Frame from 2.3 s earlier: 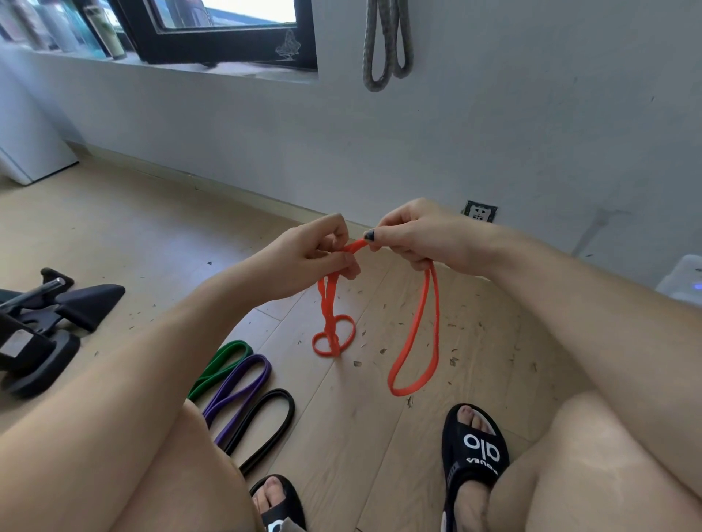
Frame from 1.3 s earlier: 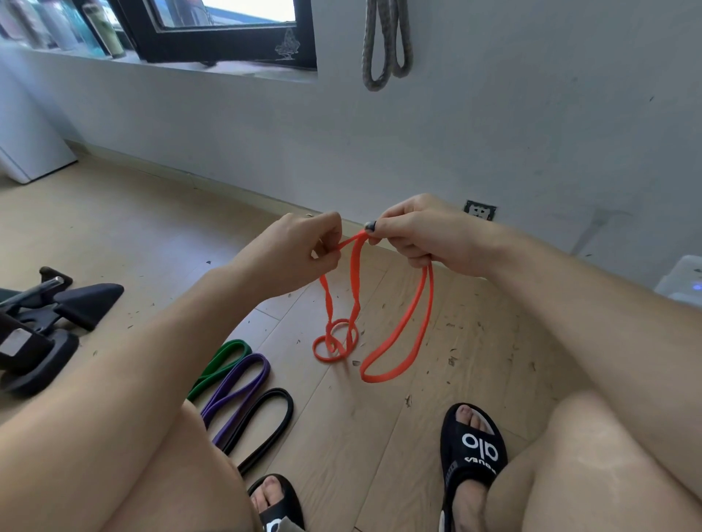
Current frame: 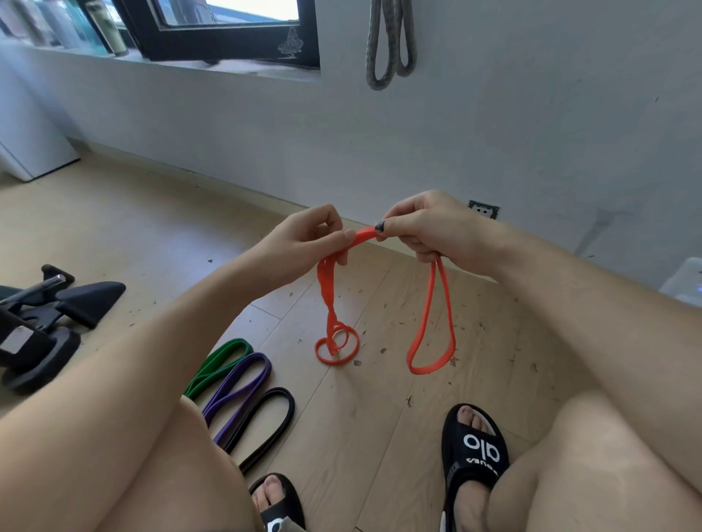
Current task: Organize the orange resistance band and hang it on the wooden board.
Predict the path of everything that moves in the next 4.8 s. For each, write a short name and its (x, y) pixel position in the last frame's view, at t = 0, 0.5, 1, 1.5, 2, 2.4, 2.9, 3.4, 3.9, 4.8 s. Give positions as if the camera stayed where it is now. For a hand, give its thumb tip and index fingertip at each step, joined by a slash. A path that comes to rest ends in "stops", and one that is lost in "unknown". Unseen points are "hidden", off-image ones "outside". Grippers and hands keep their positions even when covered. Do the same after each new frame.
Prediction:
orange resistance band: (364, 235) (362, 243) (361, 237) (359, 246) (358, 249) (369, 256) (370, 250) (368, 245) (357, 247) (361, 243)
left hand: (351, 235)/(340, 248) (349, 249)/(354, 259) (355, 240)/(351, 270) (344, 251)/(343, 272) (351, 261)/(339, 278) (353, 259)/(356, 278) (349, 249)/(338, 249) (345, 257)/(344, 252) (347, 254)/(341, 248) (347, 248)/(344, 242)
right hand: (381, 230)/(378, 243) (372, 238)/(373, 253) (354, 219)/(374, 250) (365, 226)/(392, 256) (366, 231)/(387, 264) (372, 241)/(381, 266) (374, 233)/(385, 260) (376, 226)/(385, 254) (369, 241)/(375, 252) (370, 237)/(373, 250)

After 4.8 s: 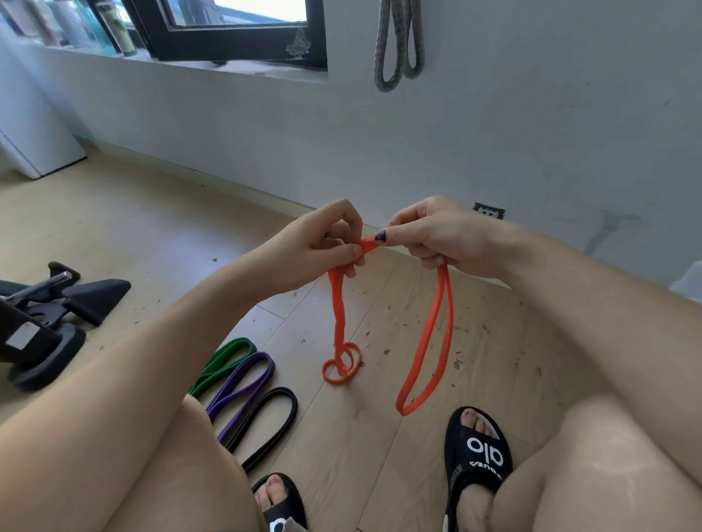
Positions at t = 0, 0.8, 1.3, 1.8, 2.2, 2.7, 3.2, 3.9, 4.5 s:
orange resistance band: (369, 243) (364, 256) (367, 244) (370, 236) (378, 245) (371, 228) (359, 237) (370, 222) (367, 200)
left hand: (354, 249)/(351, 242) (355, 251)/(354, 252) (356, 252)/(349, 255) (359, 246)/(354, 262) (369, 238)/(363, 263) (351, 245)/(358, 258) (357, 247)/(355, 264) (356, 230)/(343, 231) (314, 197)/(309, 213)
right hand: (377, 238)/(380, 251) (366, 244)/(366, 265) (373, 228)/(379, 249) (383, 226)/(386, 245) (370, 234)/(369, 260) (383, 212)/(398, 241) (370, 229)/(376, 248) (378, 207)/(382, 230) (376, 195)/(375, 215)

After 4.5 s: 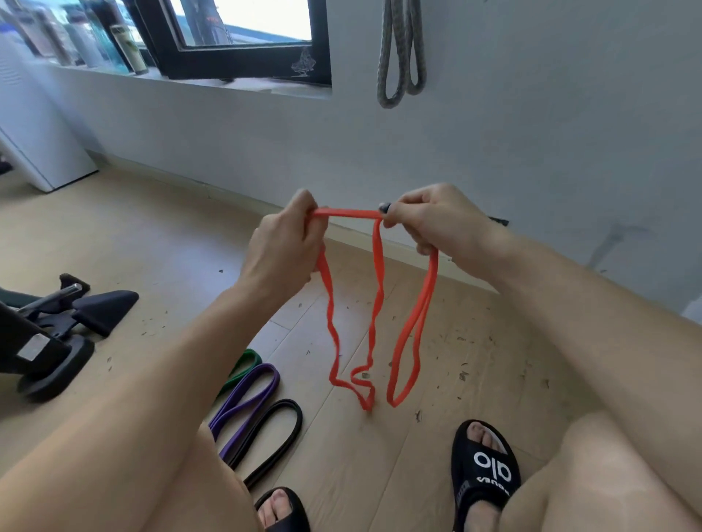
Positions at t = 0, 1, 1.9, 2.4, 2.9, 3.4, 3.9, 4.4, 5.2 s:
orange resistance band: (371, 216) (374, 249) (368, 245) (365, 249) (363, 259) (368, 255) (361, 266) (364, 255) (364, 247)
left hand: (319, 214)/(314, 229) (372, 269)/(372, 257) (359, 254)/(377, 260) (352, 245)/(355, 277) (359, 247)/(361, 275) (347, 266)/(347, 286) (350, 261)/(353, 295) (334, 260)/(331, 261) (328, 254)/(339, 259)
right hand: (380, 212)/(379, 231) (378, 235)/(380, 255) (378, 231)/(382, 256) (373, 234)/(383, 262) (361, 251)/(362, 269) (393, 251)/(396, 265) (373, 257)/(381, 276) (388, 250)/(390, 267) (388, 244)/(389, 257)

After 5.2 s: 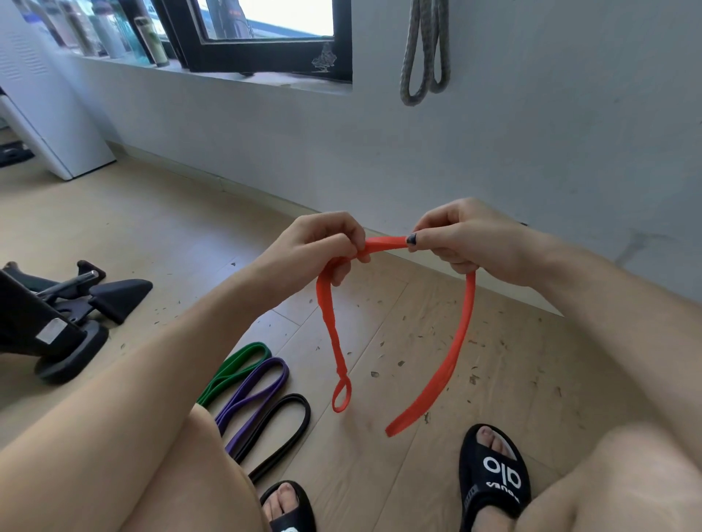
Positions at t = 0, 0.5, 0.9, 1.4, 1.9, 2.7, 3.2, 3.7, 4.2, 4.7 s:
orange resistance band: (386, 243) (386, 248) (384, 258) (391, 246) (383, 253) (385, 245) (383, 245) (384, 251) (377, 253) (377, 257)
left hand: (350, 249)/(361, 255) (351, 257)/(362, 246) (373, 263)/(372, 264) (368, 255)/(373, 262) (382, 259)/(379, 265) (367, 255)/(359, 250) (357, 257)/(357, 252) (364, 259)/(370, 263) (367, 255)/(368, 262) (353, 267)/(358, 268)
right hand: (411, 242)/(411, 255) (412, 247)/(411, 260) (391, 251)/(393, 267) (412, 236)/(407, 251) (389, 242)/(387, 262) (401, 230)/(403, 250) (396, 229)/(396, 249) (393, 235)/(395, 254) (384, 244)/(386, 266) (392, 251)/(384, 258)

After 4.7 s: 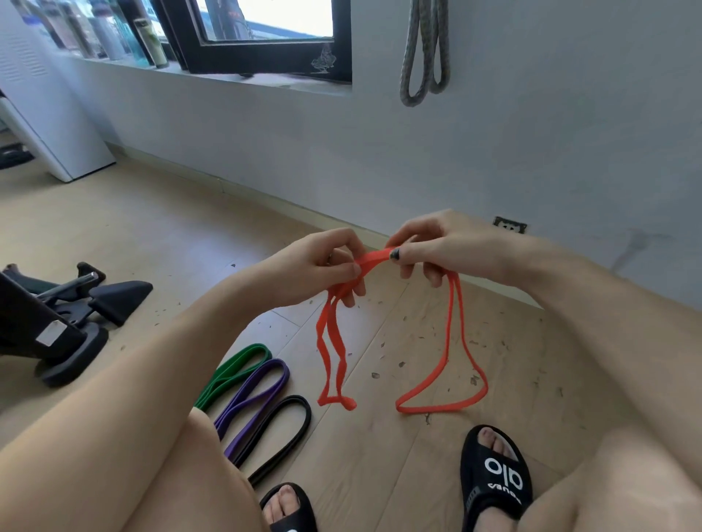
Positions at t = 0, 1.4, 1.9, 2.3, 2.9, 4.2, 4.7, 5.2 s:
orange resistance band: (377, 258) (414, 239) (413, 241) (416, 241) (420, 239) (420, 239) (390, 288) (403, 264)
left hand: (353, 268)/(358, 270) (284, 331)/(297, 326) (268, 266)/(261, 267) (296, 306)/(280, 297) (267, 316)/(268, 310) (250, 318)/(254, 312) (363, 287)/(371, 262) (389, 262)/(403, 282)
right hand: (393, 252)/(385, 259) (427, 227)/(424, 240) (427, 230)/(426, 242) (431, 228)/(430, 239) (436, 227)/(433, 239) (438, 226)/(436, 237) (393, 272)/(393, 280) (414, 257)/(409, 269)

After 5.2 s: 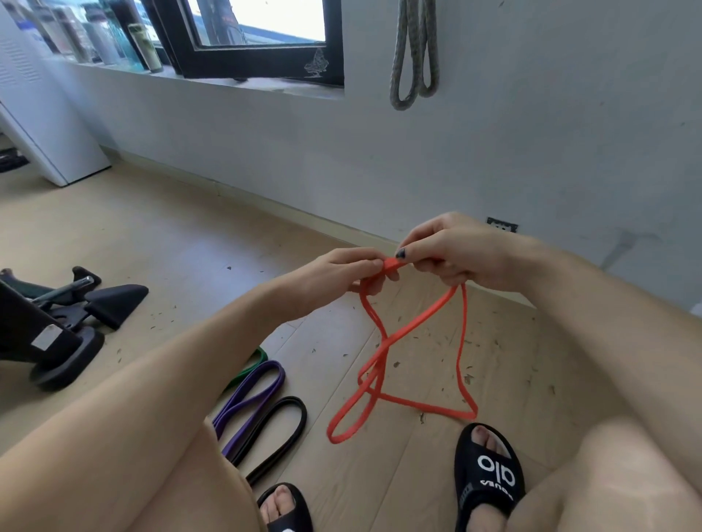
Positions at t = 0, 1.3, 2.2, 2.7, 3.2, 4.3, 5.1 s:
orange resistance band: (392, 265) (385, 305) (368, 272) (388, 264) (374, 265) (379, 258) (365, 242)
left hand: (378, 264)/(392, 282) (377, 260)/(363, 296) (357, 286)/(355, 278) (368, 270)/(369, 282) (314, 285)/(307, 304) (347, 282)/(346, 294) (377, 287)/(380, 282)
right hand: (402, 258)/(398, 270) (358, 275)/(362, 296) (377, 263)/(389, 284) (400, 287)/(403, 289) (414, 277)/(404, 273) (405, 270)/(394, 257) (374, 222)/(371, 217)

